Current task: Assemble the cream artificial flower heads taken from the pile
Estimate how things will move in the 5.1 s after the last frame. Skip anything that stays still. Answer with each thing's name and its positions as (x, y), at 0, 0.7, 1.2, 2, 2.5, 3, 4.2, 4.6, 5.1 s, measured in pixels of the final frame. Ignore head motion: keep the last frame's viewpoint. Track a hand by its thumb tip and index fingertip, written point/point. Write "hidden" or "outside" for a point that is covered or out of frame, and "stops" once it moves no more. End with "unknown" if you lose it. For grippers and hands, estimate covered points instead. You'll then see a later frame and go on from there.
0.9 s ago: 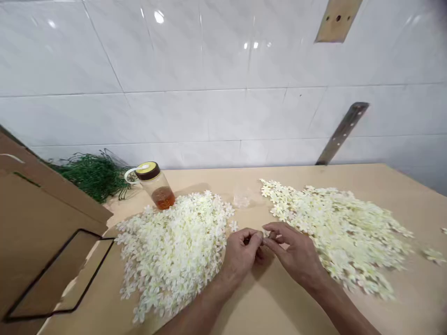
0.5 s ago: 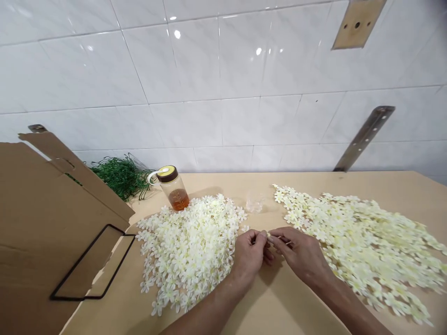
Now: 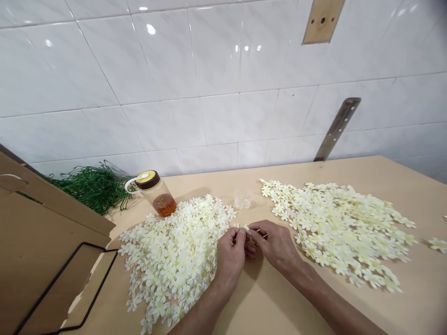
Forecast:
small stack of cream flower heads: (246, 228) (249, 230) (251, 233) stops
right hand: (252, 231)/(248, 231) (257, 233)/(252, 233) (258, 231)/(255, 238) (262, 221)/(264, 233) (257, 227)/(255, 227) (257, 236)/(253, 238) (258, 233)/(257, 240) stops

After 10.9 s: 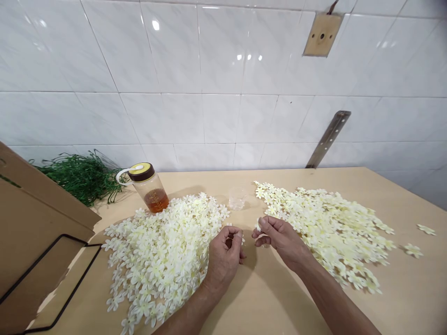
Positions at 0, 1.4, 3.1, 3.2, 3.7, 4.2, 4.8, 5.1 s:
single cream flower head: (258, 225) (191, 224) hidden hidden hidden hidden hidden hidden
left hand: (242, 233)/(243, 238) (251, 249)/(249, 249) (249, 248)/(247, 255) (247, 241)/(246, 244) (240, 232)/(239, 232) (245, 234)/(243, 232) (249, 233)/(247, 237) (246, 231)/(245, 236)
right hand: (260, 221)/(260, 234) (191, 222)/(202, 238) (202, 212)/(202, 212) (216, 208)/(216, 211) (244, 240)/(243, 237) (248, 237)/(246, 239) (252, 232)/(249, 237) (248, 238)/(245, 238)

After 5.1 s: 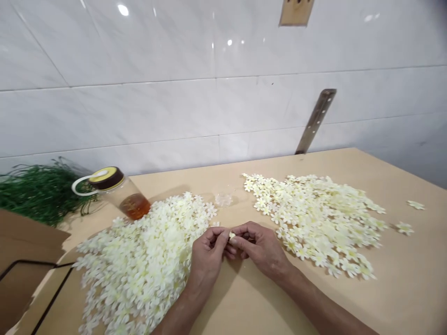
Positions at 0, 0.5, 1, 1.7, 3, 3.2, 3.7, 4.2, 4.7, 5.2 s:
left hand: (230, 232)/(231, 236) (231, 234)/(230, 237) (232, 235)/(232, 243) (232, 235)/(235, 243) (237, 238)/(236, 241) (234, 236)/(235, 240) (230, 236)/(233, 241) (232, 238)/(235, 245) stops
right hand: (233, 238)/(231, 238) (236, 234)/(235, 239) (236, 233)/(233, 234) (237, 232)/(236, 237) (239, 235)/(239, 238) (238, 233)/(239, 238) (242, 225)/(245, 235) (236, 224)/(233, 222) (238, 234)/(235, 236) (240, 234)/(238, 240)

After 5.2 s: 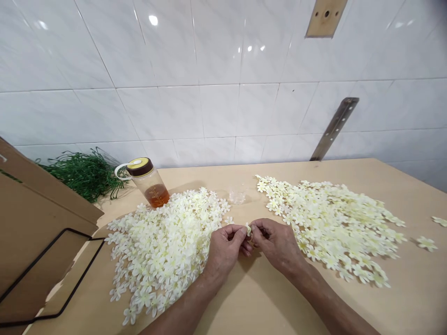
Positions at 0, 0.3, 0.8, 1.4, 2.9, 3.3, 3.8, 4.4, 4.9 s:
left hand: (248, 227)/(250, 236) (246, 225)/(248, 235) (249, 226)/(250, 238) (247, 229)/(248, 233) (248, 231)/(248, 232) (243, 228)/(242, 226) (246, 225)/(247, 230) (250, 231)/(247, 237) (247, 229)/(244, 235)
right hand: (254, 228)/(252, 234) (252, 227)/(248, 233) (254, 230)/(251, 237) (255, 226)/(252, 231) (251, 227)/(250, 236) (255, 225)/(255, 233) (256, 227)/(258, 239) (251, 233)/(251, 243) (250, 232)/(255, 243)

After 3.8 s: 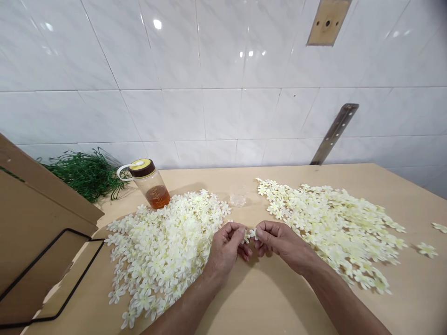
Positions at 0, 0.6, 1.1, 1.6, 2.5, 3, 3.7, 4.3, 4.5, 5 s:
small stack of cream flower heads: (248, 234) (250, 234) (249, 237) (244, 240) (248, 233) (245, 229) (249, 233) (247, 238) (248, 247) (248, 240)
pair of cream flower heads: hidden hidden hidden (256, 231) (258, 242) (255, 231) (265, 248) (262, 238) (260, 228) (223, 209)
left hand: (247, 228)/(248, 233) (251, 234)/(248, 240) (248, 232)/(245, 238) (246, 229)/(244, 238) (246, 229)/(247, 237) (242, 227)/(242, 233) (246, 230)/(246, 236) (252, 234)/(247, 236) (259, 248)/(257, 248) (250, 238)/(250, 242)
right hand: (257, 230)/(259, 242) (252, 237)/(252, 246) (252, 235)/(256, 247) (259, 223)/(265, 241) (255, 231)/(264, 248) (258, 226)/(262, 239) (255, 233)/(253, 235) (258, 229)/(262, 239) (254, 219)/(259, 230) (223, 203)/(222, 204)

